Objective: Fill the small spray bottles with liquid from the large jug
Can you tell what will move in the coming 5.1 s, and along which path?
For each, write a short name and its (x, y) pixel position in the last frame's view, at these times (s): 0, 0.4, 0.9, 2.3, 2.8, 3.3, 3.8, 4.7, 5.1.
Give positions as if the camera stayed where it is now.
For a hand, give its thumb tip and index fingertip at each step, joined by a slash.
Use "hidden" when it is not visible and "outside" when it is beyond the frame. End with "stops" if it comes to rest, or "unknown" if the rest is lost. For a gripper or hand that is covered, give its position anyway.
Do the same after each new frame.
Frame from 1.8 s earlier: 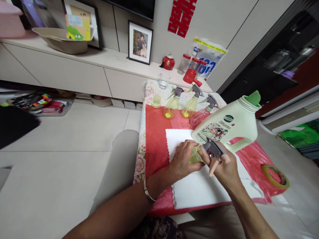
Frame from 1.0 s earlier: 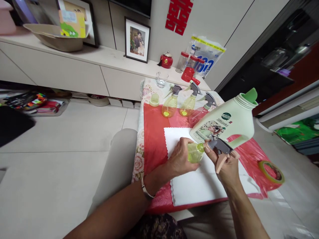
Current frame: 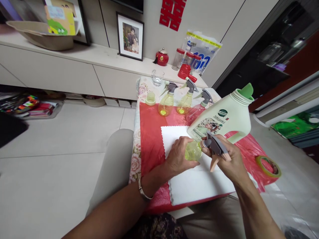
grey spray head with peach trigger: (215, 145) (211, 142) (208, 142) (204, 139) (205, 139) (204, 140) stops
left hand: (197, 163)/(194, 142) (197, 163)/(195, 140) (198, 162)/(201, 139) (197, 159)/(198, 142) (199, 161)/(200, 139) (197, 155)/(197, 139) (193, 151)/(199, 140) (198, 146)/(200, 142) (196, 144)/(201, 150)
right hand: (203, 150)/(204, 148) (201, 148)/(204, 145) (201, 148)/(204, 146) (198, 145)/(199, 141) (201, 145)/(199, 146) (198, 146)/(198, 149) (195, 147)/(198, 145) (202, 152)/(199, 151) (199, 150)/(199, 148)

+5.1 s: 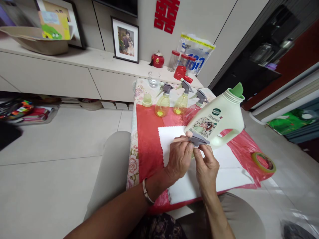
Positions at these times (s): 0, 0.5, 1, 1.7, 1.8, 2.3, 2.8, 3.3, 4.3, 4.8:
yellow translucent spray bottle: (192, 154) (188, 156) (186, 153) (209, 156) (211, 156) (215, 156) (226, 161) (276, 148) (247, 124) (240, 119)
grey spray head with peach trigger: (197, 139) (195, 139) (197, 138) (241, 143) (243, 144) (248, 148) (267, 154) (313, 140) (259, 117) (247, 112)
left hand: (191, 143)/(196, 148) (186, 143)/(194, 144) (178, 139)/(186, 139) (194, 149)/(201, 142) (196, 151)/(202, 143) (198, 157)/(199, 143) (201, 160)/(202, 149) (199, 157)/(199, 151) unknown
right hand: (195, 148)/(195, 147) (192, 148)/(195, 144) (180, 157)/(188, 146) (203, 163)/(218, 141) (205, 163)/(219, 141) (201, 164)/(216, 147) (214, 169)/(229, 149) (254, 151)/(270, 142) unknown

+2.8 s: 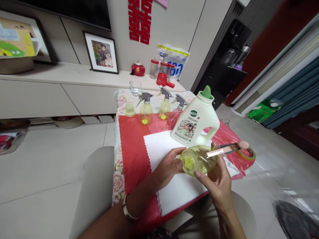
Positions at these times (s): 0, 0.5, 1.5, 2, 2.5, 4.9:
yellow translucent spray bottle: (198, 161) (244, 139) (224, 121) (219, 116) stops
grey spray head with peach trigger: (233, 147) (271, 126) (233, 112) (224, 109) stops
right hand: (197, 169)/(210, 146) (232, 144)/(244, 133) unknown

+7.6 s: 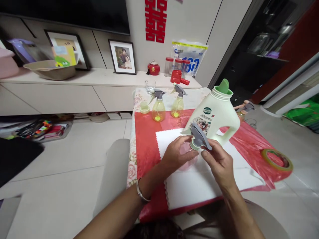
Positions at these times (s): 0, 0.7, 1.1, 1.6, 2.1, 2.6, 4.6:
yellow translucent spray bottle: (241, 115) (241, 115) (241, 115) (241, 115) (241, 115) (241, 115) (268, 156)
grey spray head with peach trigger: (248, 106) (248, 106) (248, 106) (248, 106) (248, 106) (248, 106) outside
pink translucent spray bottle: (186, 156) (183, 156) (184, 159) (184, 164) (186, 173) (185, 188) (189, 162)
grey spray head with green trigger: (199, 137) (193, 129) (189, 129) (192, 132) (228, 112) (175, 135) (174, 137)
left hand: (199, 152)/(195, 138) (192, 163)/(188, 141) (191, 163)/(190, 144) (184, 162)/(191, 146) (188, 177)/(197, 160) (175, 207)/(199, 177) unknown
right hand: (202, 151)/(202, 141) (187, 140)/(192, 137) (188, 142)/(189, 137) (191, 140)/(187, 134) (218, 120)/(216, 114) (180, 137)/(178, 131) (294, 132)/(295, 134)

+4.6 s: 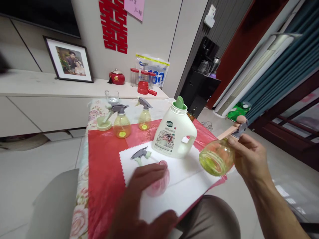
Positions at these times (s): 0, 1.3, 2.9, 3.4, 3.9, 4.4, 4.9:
yellow translucent spray bottle: (217, 158) (136, 219) (114, 189) (115, 187) (119, 193) (125, 190) (122, 191)
grey spray head with peach trigger: (240, 129) (242, 128) (159, 170) (147, 155) stops
grey spray head with green trigger: (141, 155) (141, 155) (141, 155) (141, 155) (141, 155) (146, 145) (147, 147)
right hand: (227, 138)/(229, 138) (226, 132)/(222, 127) (171, 167)/(169, 167) (160, 158)/(161, 151) unknown

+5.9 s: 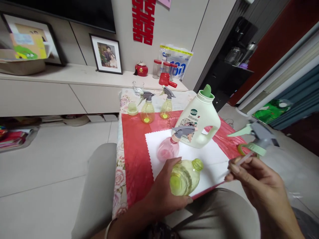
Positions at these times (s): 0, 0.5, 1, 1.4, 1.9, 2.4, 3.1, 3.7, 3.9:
yellow translucent spray bottle: (184, 177) (190, 177) (191, 175) (190, 172) (194, 168) (200, 163) (198, 161) (198, 166) (198, 167)
grey spray head with green trigger: (260, 136) (284, 134) (222, 132) (230, 143) (228, 136) (231, 133) (210, 134) (210, 143) (210, 148)
left hand: (189, 201)/(179, 161) (191, 198)/(184, 161) (193, 196)/(185, 160) (190, 192)/(184, 158) (197, 187)/(187, 154) (206, 182)/(193, 149) (206, 180)/(191, 147) (204, 185)/(192, 150) (202, 184)/(192, 152)
right hand: (232, 168)/(234, 166) (225, 159)/(230, 155) (208, 165)/(209, 161) (209, 163)/(205, 160) (212, 163)/(209, 155) (216, 166)/(216, 153) (226, 166)/(225, 168) (225, 151)/(214, 139) (224, 153)/(212, 148)

